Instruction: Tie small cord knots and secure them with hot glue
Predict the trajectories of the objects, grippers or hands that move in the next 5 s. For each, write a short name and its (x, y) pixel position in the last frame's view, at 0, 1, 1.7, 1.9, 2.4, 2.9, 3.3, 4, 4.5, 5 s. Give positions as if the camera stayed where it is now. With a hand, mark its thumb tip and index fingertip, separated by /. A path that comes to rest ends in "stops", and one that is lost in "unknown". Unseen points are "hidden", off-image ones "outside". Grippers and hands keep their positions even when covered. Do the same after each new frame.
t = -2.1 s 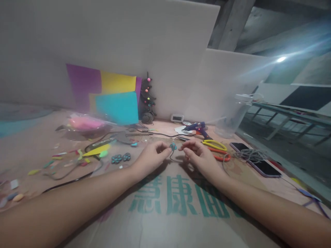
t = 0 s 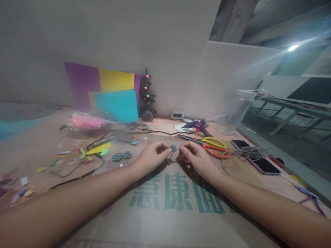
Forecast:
blue hot glue gun: (197, 125) (197, 125) (207, 144) (205, 147) (202, 153) stops
right hand: (180, 147)/(181, 152) (197, 133)/(198, 130) (198, 149)/(198, 150) unknown

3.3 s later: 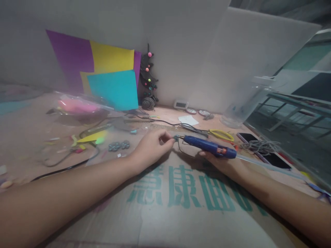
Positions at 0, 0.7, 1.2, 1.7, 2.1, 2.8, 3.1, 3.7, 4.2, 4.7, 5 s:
blue hot glue gun: (210, 146) (210, 147) (211, 146) (211, 146) (211, 145) (211, 145) (211, 145) (229, 129) (213, 110) (206, 114) (204, 114)
right hand: (200, 151)/(203, 153) (199, 151)/(204, 152) (199, 151)/(203, 152) (200, 150)/(203, 154) (200, 149)/(205, 153) (201, 148)/(206, 153) (201, 149)/(206, 153) (215, 133)/(211, 137) (207, 115)/(208, 118) (205, 118)/(205, 120) (202, 120)/(204, 121)

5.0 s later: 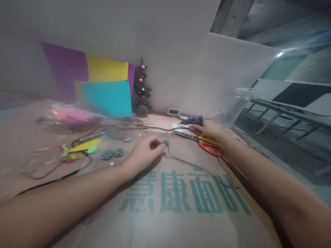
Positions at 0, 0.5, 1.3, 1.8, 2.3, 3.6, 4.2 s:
right hand: (193, 126)/(195, 127) (198, 131)/(201, 128) (174, 152)/(174, 152) (176, 150)/(176, 150) (176, 149)/(174, 143) (177, 149)/(174, 146) (175, 149)/(175, 151)

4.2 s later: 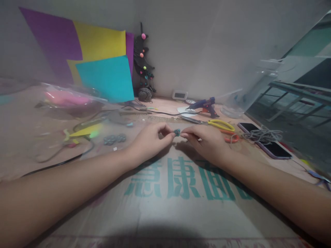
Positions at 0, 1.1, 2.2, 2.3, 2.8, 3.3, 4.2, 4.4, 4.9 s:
grey-green cord with flower knot: (177, 132) (178, 134) (178, 137) (178, 138) (177, 134) (179, 132) (183, 137) (183, 137) (180, 135)
left hand: (173, 134)/(172, 138) (174, 136)/(172, 140) (176, 136)/(175, 140) (176, 135)/(175, 140) (175, 132)/(173, 137) (175, 132)/(175, 134) (180, 139)/(176, 140) (178, 138)/(176, 139) (178, 133)/(176, 138)
right hand: (183, 134)/(182, 136) (180, 131)/(179, 138) (184, 132)/(179, 140) (184, 131)/(181, 140) (187, 124)/(186, 122) (195, 123)/(197, 126) (199, 143)/(200, 139) (196, 144)/(194, 137) (193, 135)/(192, 128)

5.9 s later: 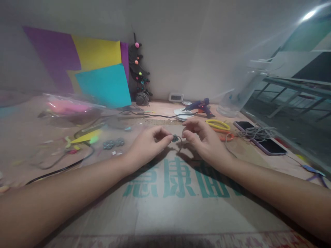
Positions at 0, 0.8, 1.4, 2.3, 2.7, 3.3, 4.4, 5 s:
grey-green cord with flower knot: (175, 138) (176, 141) (176, 139) (176, 140) (177, 139) (176, 139) (179, 145) (178, 147)
left hand: (173, 137)/(171, 141) (175, 138)/(172, 143) (173, 136)/(170, 140) (174, 138)/(173, 142) (177, 139)/(174, 140) (175, 138)/(174, 141) (173, 147)/(174, 145) (173, 149)/(173, 148)
right hand: (184, 132)/(183, 129) (181, 136)/(183, 139) (181, 134)/(179, 137) (176, 139)/(178, 145) (179, 137)/(179, 144) (179, 139)/(179, 143) (205, 117)/(210, 123) (198, 113)/(201, 113)

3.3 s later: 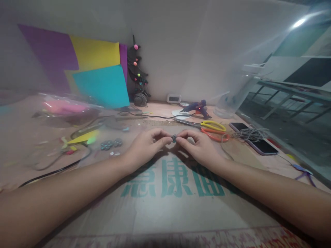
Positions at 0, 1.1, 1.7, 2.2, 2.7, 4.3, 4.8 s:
grey-green cord with flower knot: (174, 139) (177, 145) (176, 147) (176, 141) (175, 140) (176, 146) (176, 145)
blue hot glue gun: (197, 106) (197, 106) (197, 107) (215, 100) (227, 145) (218, 148) (218, 149)
left hand: (173, 139)/(171, 141) (170, 147)/(172, 146) (171, 149)/(171, 148) (170, 143)/(169, 142) (169, 142)/(169, 143) (169, 147)/(171, 147) (168, 145)/(170, 146)
right hand: (176, 140)/(176, 144) (202, 118)/(206, 124) (196, 114)/(198, 114) (205, 109)/(201, 110) (209, 154)/(207, 155) (204, 156)/(205, 155) (203, 156)/(207, 157)

